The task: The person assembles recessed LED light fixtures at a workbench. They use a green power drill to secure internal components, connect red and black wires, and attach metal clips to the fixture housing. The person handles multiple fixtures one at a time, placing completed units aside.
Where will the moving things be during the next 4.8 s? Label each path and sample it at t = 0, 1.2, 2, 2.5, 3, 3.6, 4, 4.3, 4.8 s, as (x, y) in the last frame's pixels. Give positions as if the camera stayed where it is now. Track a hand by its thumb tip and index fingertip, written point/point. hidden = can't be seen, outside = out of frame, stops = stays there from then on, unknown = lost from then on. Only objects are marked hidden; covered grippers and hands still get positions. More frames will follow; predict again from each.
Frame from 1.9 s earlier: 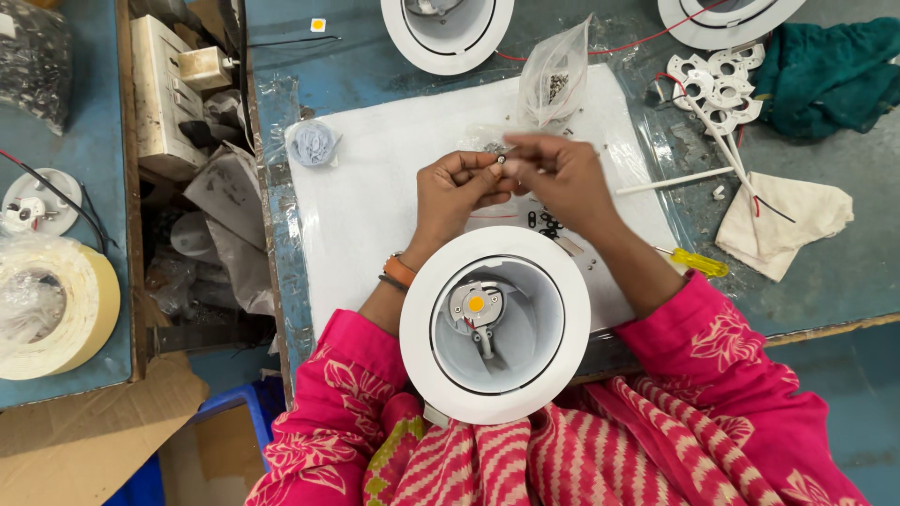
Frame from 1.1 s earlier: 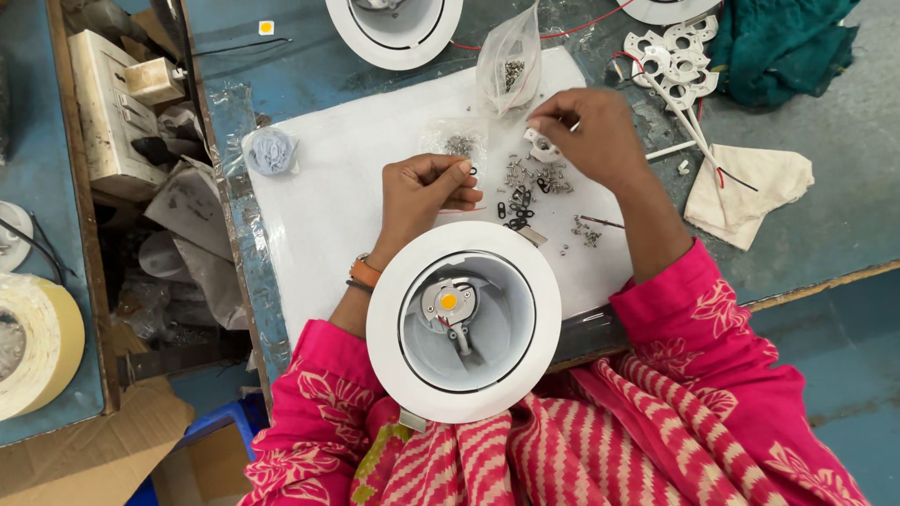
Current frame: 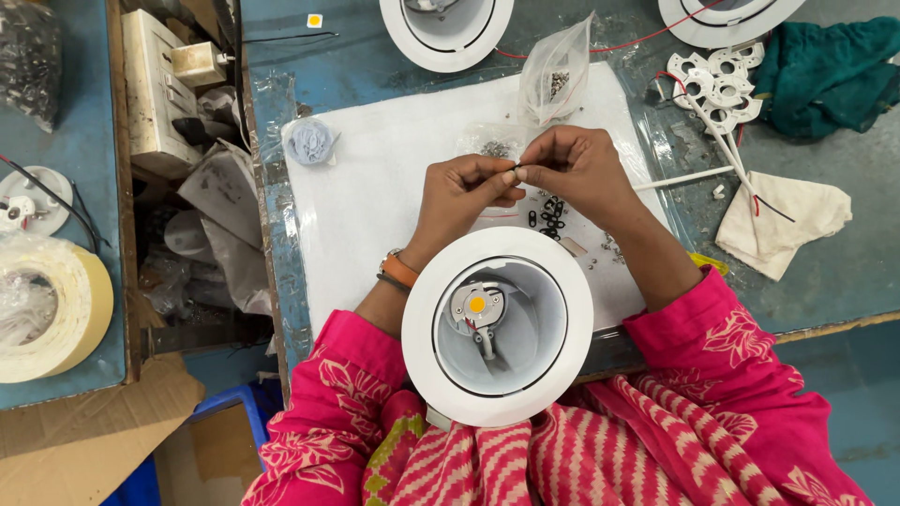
white downlight housing with yellow LED: (496, 326) (496, 326) (484, 283) (484, 284) (483, 282) (480, 266) (467, 291) (471, 274) (468, 277)
green electric screwdriver: hidden hidden (619, 201) (607, 222) (603, 227) (607, 261) (614, 216) (606, 216) (600, 228)
small black clip with screw: (516, 169) (502, 296) hidden hidden hidden hidden (451, 330) (460, 308) (456, 315)
left hand: (507, 174)/(514, 163) (484, 290)/(464, 301) (468, 264)/(465, 268) (463, 271)/(466, 277) (462, 270)/(465, 278) (461, 267)/(460, 275) (494, 411)/(428, 359) (484, 374)/(442, 356) (460, 365)/(437, 361)
right hand: (523, 174)/(525, 162) (716, 100)/(671, 41) (808, 238)/(638, 167) (831, 280)/(618, 189) (831, 276)/(611, 211) (837, 349)/(607, 211) (820, 261)/(630, 189) (814, 256)/(611, 198) (809, 254)/(594, 198)

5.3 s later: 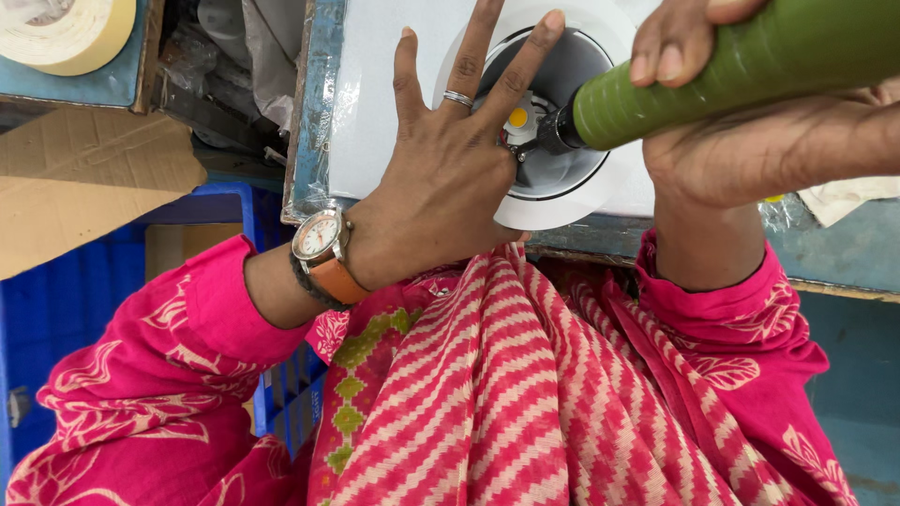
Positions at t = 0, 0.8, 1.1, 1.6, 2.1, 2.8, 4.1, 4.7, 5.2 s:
white downlight housing with yellow LED: (541, 115) (534, 117) (527, 113) (515, 112) (519, 123) (549, 108) (596, 116) stops
green electric screwdriver: (724, 70) (693, 74) (669, 69) (680, 81) (699, 130) (743, 40) (784, 108) (798, 123) (808, 159)
left hand: (514, 227)/(483, 192) (503, 221)/(472, 188) (504, 225)/(469, 184) (487, 211)/(478, 171) (499, 217)/(537, 137) (529, 220)/(487, 161) (539, 217)/(521, 186) (534, 210)/(527, 192) (532, 211)/(525, 196)
right hand: outside/(748, 22) (895, 118)/(678, 57) (867, 108)/(650, 38) (756, 179)/(562, 43) (648, 86)/(541, 49) outside (896, 169)/(855, 167) outside/(888, 85) outside/(802, 162)

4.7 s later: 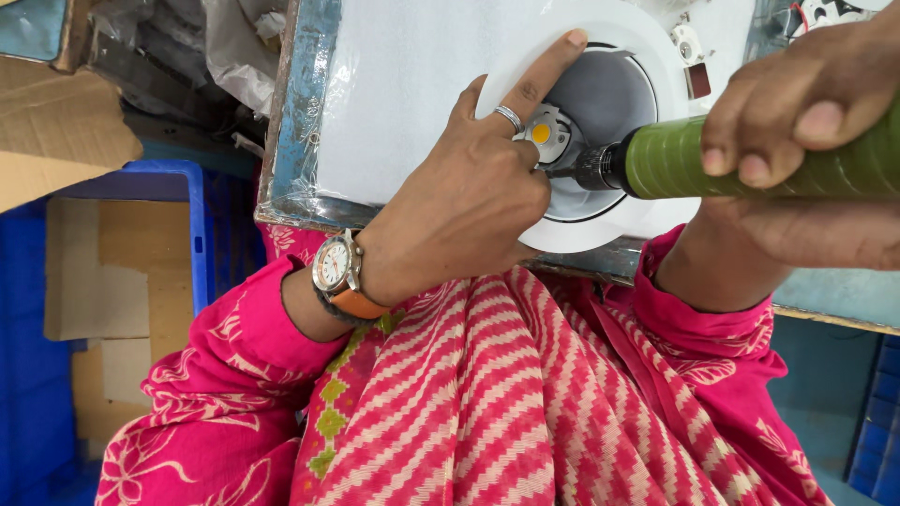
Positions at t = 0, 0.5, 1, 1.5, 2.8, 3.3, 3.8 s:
white downlight housing with yellow LED: (579, 131) (577, 134) (579, 136) (586, 116) hidden outside hidden
green electric screwdriver: (745, 157) (755, 193) (767, 195) hidden hidden outside hidden
small tape roll: hidden hidden hidden hidden hidden (434, 174) (528, 149)
left hand: (508, 214)/(502, 196) (506, 215)/(500, 199) (519, 226)/(506, 202) (517, 246)/(537, 123) unknown
right hand: (889, 154)/(821, 137) (858, 307)/(765, 204) (833, 279)/(781, 205) (740, 85)/outside unknown

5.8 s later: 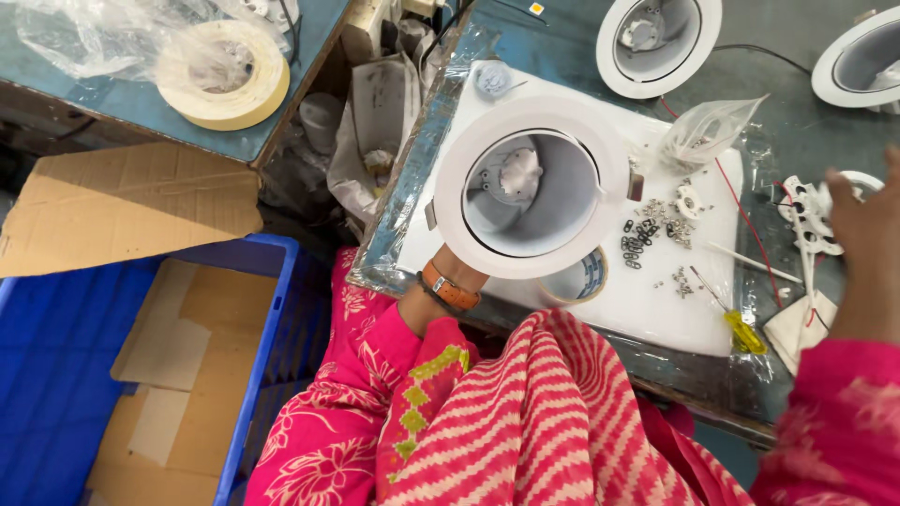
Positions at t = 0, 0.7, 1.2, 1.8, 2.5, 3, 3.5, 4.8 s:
white downlight housing with empty socket: (529, 188) (524, 206) (594, 181) (664, 209) (593, 261) (610, 258) stops
LED chip with sleeved red and black wires: (806, 267) (806, 267) (806, 267) (806, 267) (806, 267) hidden hidden (682, 221)
left hand: (496, 137)/(569, 144) (485, 171)/(546, 176) (503, 155)/(567, 149) (573, 272)/(579, 187) (480, 227)/(493, 191) unknown

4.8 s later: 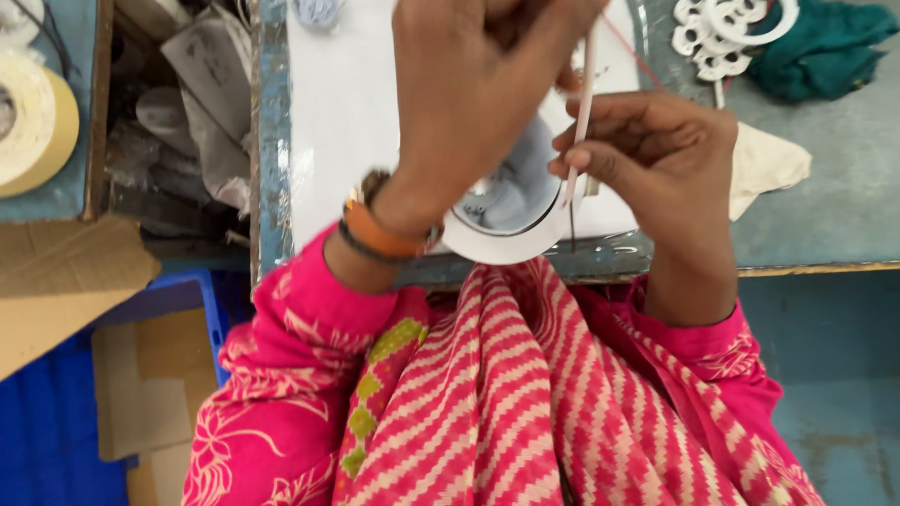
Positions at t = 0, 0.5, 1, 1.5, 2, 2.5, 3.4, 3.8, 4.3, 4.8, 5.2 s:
white downlight housing with empty socket: (506, 183) (506, 183) (503, 119) (501, 118) (488, 128) (504, 138) (508, 226) stops
LED chip with sleeved red and black wires: (585, 91) (550, 109) (335, 113) (326, 131) (336, 149) (307, 81) (478, 132) (593, 79) (433, 60) (467, 162) (440, 190)
right hand: (572, 146)/(578, 108) (544, 107)/(551, 89) (518, 146)/(520, 118) (537, 101)/(527, 66) (521, 132)/(513, 99) (552, 206)/(515, 183) (527, 174)/(522, 162) (567, 187)/(559, 160) (539, 233)/(517, 196) (569, 109)/(556, 92) (671, 69)/(670, 65)

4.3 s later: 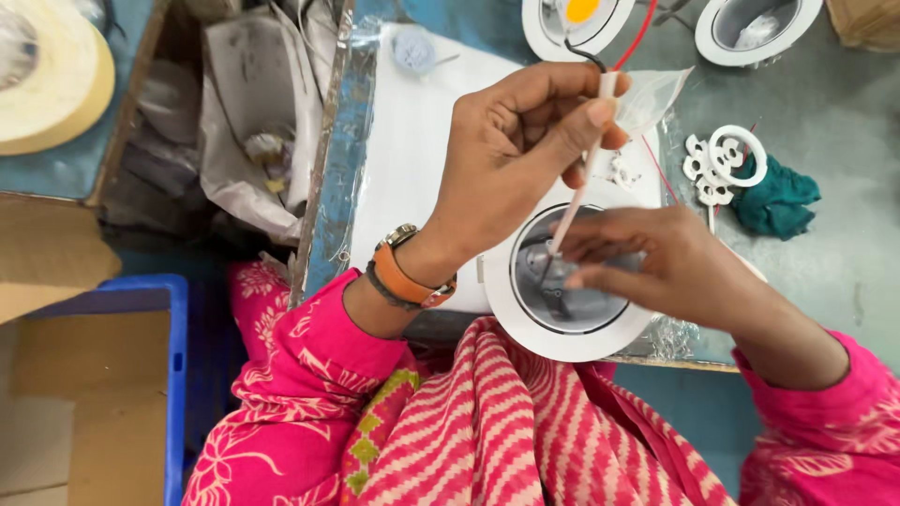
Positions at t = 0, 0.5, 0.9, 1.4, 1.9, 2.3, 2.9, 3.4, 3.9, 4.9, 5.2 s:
LED chip with sleeved red and black wires: (596, 134) (568, 206) (539, 222) (422, 102) (444, 138) (489, 180) (497, 165) (493, 169) (483, 168) stops
small white plastic LED holder: (622, 173) (622, 173) (622, 173) (622, 173) (622, 173) (617, 179) (620, 174) (604, 201) (598, 201) (610, 206) (597, 209)
left hand: (601, 113)/(614, 95) (564, 169)/(591, 176) (547, 190)/(547, 150) (399, 96)/(397, 88) (445, 115)/(447, 123) (496, 167)/(495, 164) (500, 162)/(499, 161) (494, 168)/(493, 167) (488, 169)/(485, 167) stops
right hand: (583, 279)/(567, 244) (636, 188)/(626, 172) (697, 176)/(693, 172) (639, 168)/(635, 162) (598, 114)/(596, 107) (604, 202)/(613, 170) (617, 187)/(621, 154) (607, 208)/(605, 177) (602, 220)/(603, 211) (585, 220)/(589, 180) (577, 223)/(577, 188)

